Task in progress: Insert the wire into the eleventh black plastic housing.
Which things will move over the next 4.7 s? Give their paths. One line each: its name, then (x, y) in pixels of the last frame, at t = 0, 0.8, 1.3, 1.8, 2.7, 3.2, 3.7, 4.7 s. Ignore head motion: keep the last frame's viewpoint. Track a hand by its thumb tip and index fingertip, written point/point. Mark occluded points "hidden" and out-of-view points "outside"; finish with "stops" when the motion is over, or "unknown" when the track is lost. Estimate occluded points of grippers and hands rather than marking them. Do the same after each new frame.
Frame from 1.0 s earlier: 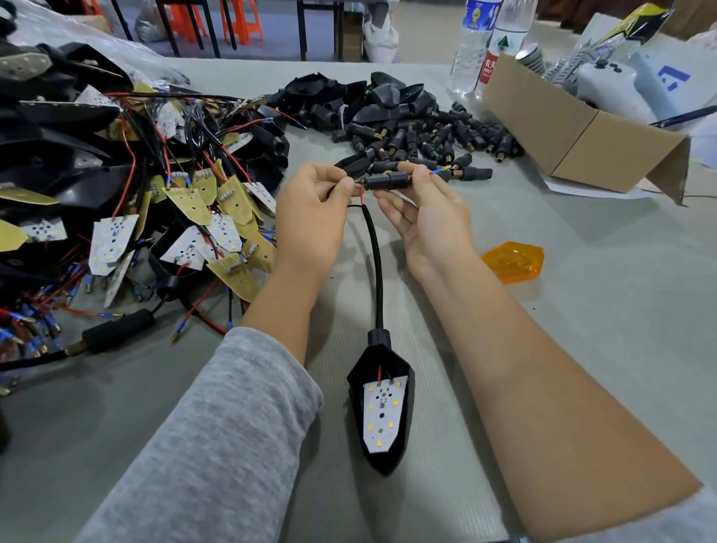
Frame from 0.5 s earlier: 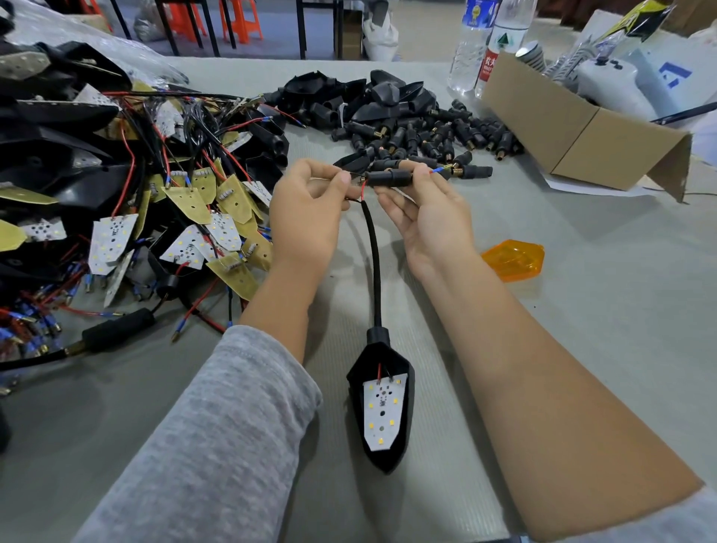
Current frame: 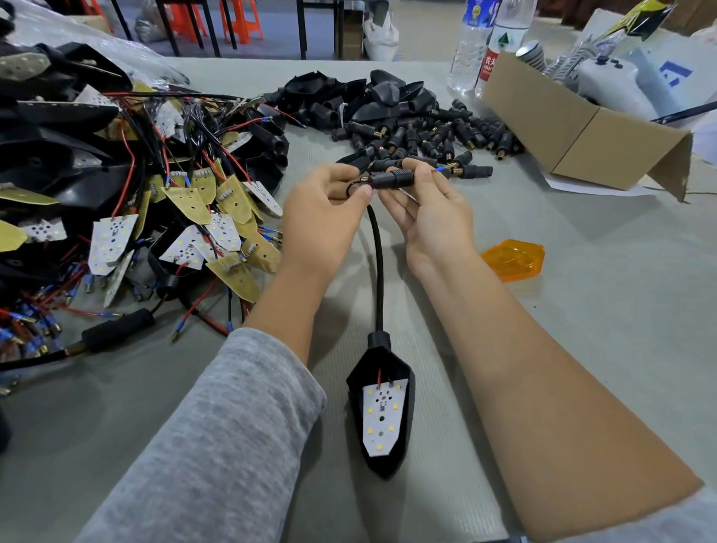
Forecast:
black lamp housing with white LED board and cable: (381, 409) (383, 411) (385, 413) (409, 405) (337, 378) (339, 379) (336, 370) (337, 367)
black cylindrical stem with brass thread: (391, 179) (391, 181) (374, 178) (381, 183) (412, 173) (397, 180) (404, 180) (376, 183)
left hand: (368, 186)/(359, 173) (367, 188)/(371, 187) (354, 187)/(357, 182) (366, 195)/(370, 187) (371, 197)/(379, 201) (367, 208)/(369, 195) (371, 202)/(384, 201) (358, 176)/(359, 189)
right hand: (418, 172)/(401, 166) (415, 168)/(403, 163) (389, 168)/(394, 161) (388, 170)/(395, 161) (445, 152)/(422, 162) (417, 150)/(396, 169) (424, 149)/(409, 172) (399, 150)/(359, 174)

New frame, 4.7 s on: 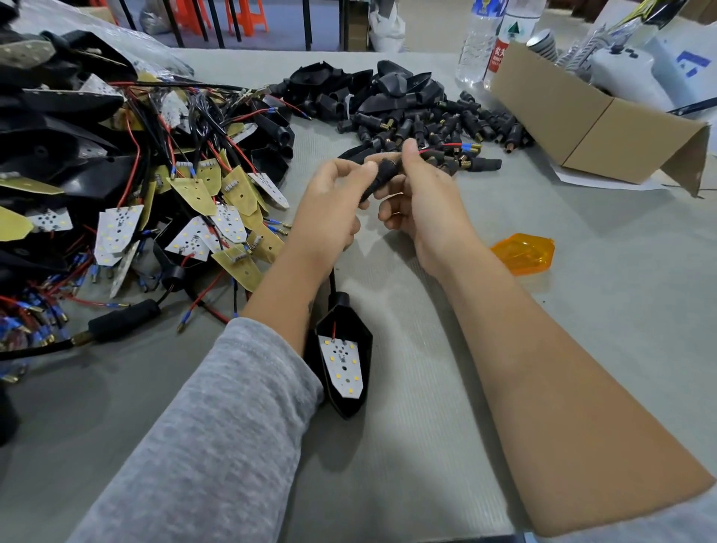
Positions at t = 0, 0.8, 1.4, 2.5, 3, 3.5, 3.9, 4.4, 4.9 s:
black lamp housing with white LED board and cable: (342, 360) (345, 364) (329, 329) (350, 280) (352, 255) (351, 227) (348, 203) (341, 199) (300, 130)
black cylindrical stem with brass thread: (383, 175) (391, 205) (385, 195) (381, 205) (393, 199) (399, 192) (404, 172) (403, 184) (399, 129)
left hand: (365, 167)/(365, 180) (386, 192)/(397, 176) (382, 185)/(399, 189) (378, 190)/(384, 199) (388, 192)/(393, 188) (388, 238)/(368, 202) (381, 207)/(371, 176) (369, 207)/(367, 182) (317, 144)/(312, 141)
right hand: (407, 141)/(366, 165) (451, 152)/(432, 163) (404, 159)/(391, 164) (410, 156)/(398, 160) (450, 155)/(440, 163) (451, 152)/(444, 160) (421, 153)/(399, 171) (428, 183)/(415, 174) (441, 135)/(425, 131)

